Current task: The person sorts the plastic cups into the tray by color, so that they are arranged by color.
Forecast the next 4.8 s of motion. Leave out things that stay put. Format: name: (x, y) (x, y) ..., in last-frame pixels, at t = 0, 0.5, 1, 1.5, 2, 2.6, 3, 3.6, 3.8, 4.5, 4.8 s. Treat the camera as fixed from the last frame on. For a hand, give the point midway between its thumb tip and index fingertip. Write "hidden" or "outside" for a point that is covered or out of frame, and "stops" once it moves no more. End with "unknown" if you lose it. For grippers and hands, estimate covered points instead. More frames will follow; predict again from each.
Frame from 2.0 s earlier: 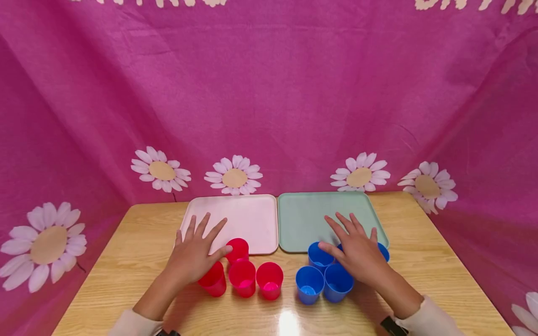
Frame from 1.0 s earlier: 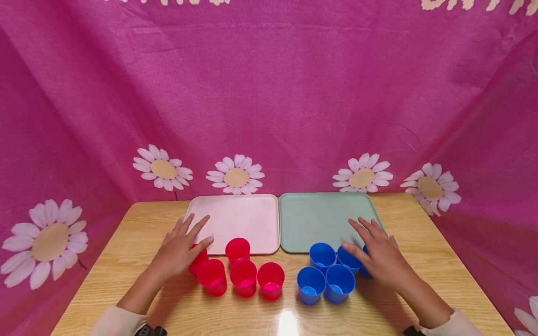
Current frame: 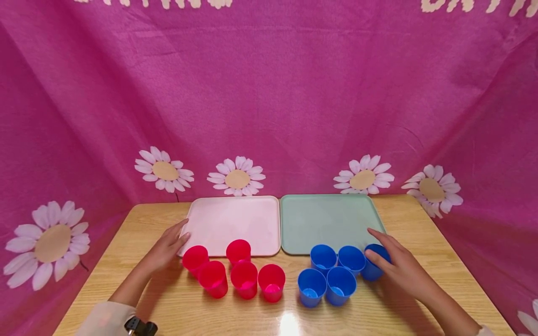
blue plastic cup: (374, 262) (374, 262) (374, 262) (374, 261) (379, 258) (370, 236) (351, 222) (311, 201) (296, 201) (258, 196) (250, 197)
left hand: (196, 225) (192, 226) (193, 233) (194, 236) stops
right hand: (365, 237) (369, 239) (371, 242) (372, 248) (376, 244) (369, 224) (352, 211) (313, 192) (299, 191) (260, 186) (251, 188)

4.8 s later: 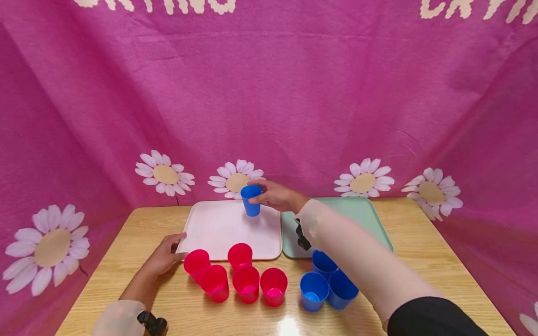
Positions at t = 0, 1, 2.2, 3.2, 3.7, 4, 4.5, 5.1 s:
right hand: (252, 191) (249, 197) (264, 191) (302, 204) (321, 216) (333, 225) (347, 241) (351, 257)

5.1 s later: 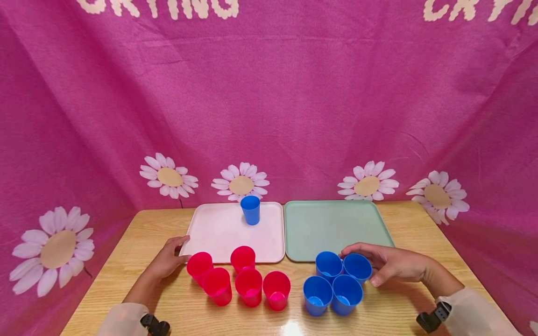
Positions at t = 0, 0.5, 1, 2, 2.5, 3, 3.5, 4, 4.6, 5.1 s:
blue plastic cup: (356, 268) (357, 268) (358, 266) (341, 230) (316, 215) (298, 205) (287, 206) (275, 206) stops
right hand: (354, 261) (354, 261) (356, 258) (339, 220) (318, 205) (300, 197) (288, 197) (277, 198) stops

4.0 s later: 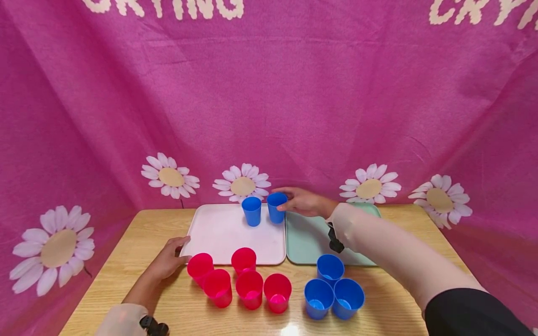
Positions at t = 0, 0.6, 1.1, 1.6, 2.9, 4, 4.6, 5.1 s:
right hand: (278, 199) (274, 201) (275, 201) (278, 201) (312, 209) (346, 244) (348, 271) (346, 280)

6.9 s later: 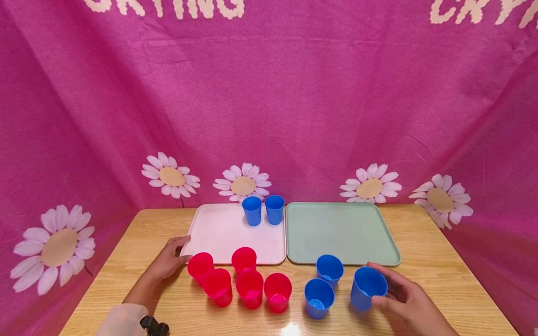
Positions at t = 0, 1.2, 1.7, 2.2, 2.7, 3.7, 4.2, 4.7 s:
blue plastic cup: (367, 287) (344, 234) (317, 229) (296, 227) (279, 226) (257, 232) (252, 235) (252, 235)
right hand: (367, 272) (345, 221) (319, 217) (298, 214) (280, 214) (259, 220) (254, 224) (255, 225)

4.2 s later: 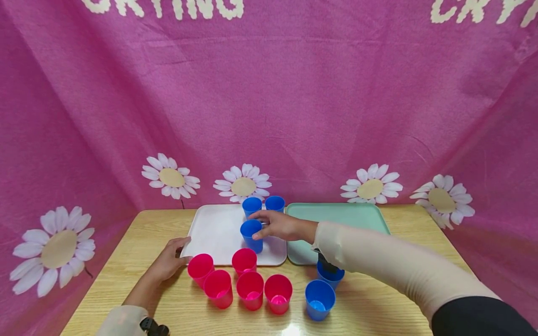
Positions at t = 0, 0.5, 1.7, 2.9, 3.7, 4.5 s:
right hand: (254, 225) (255, 226) (272, 214) (316, 227) (334, 249) (332, 260)

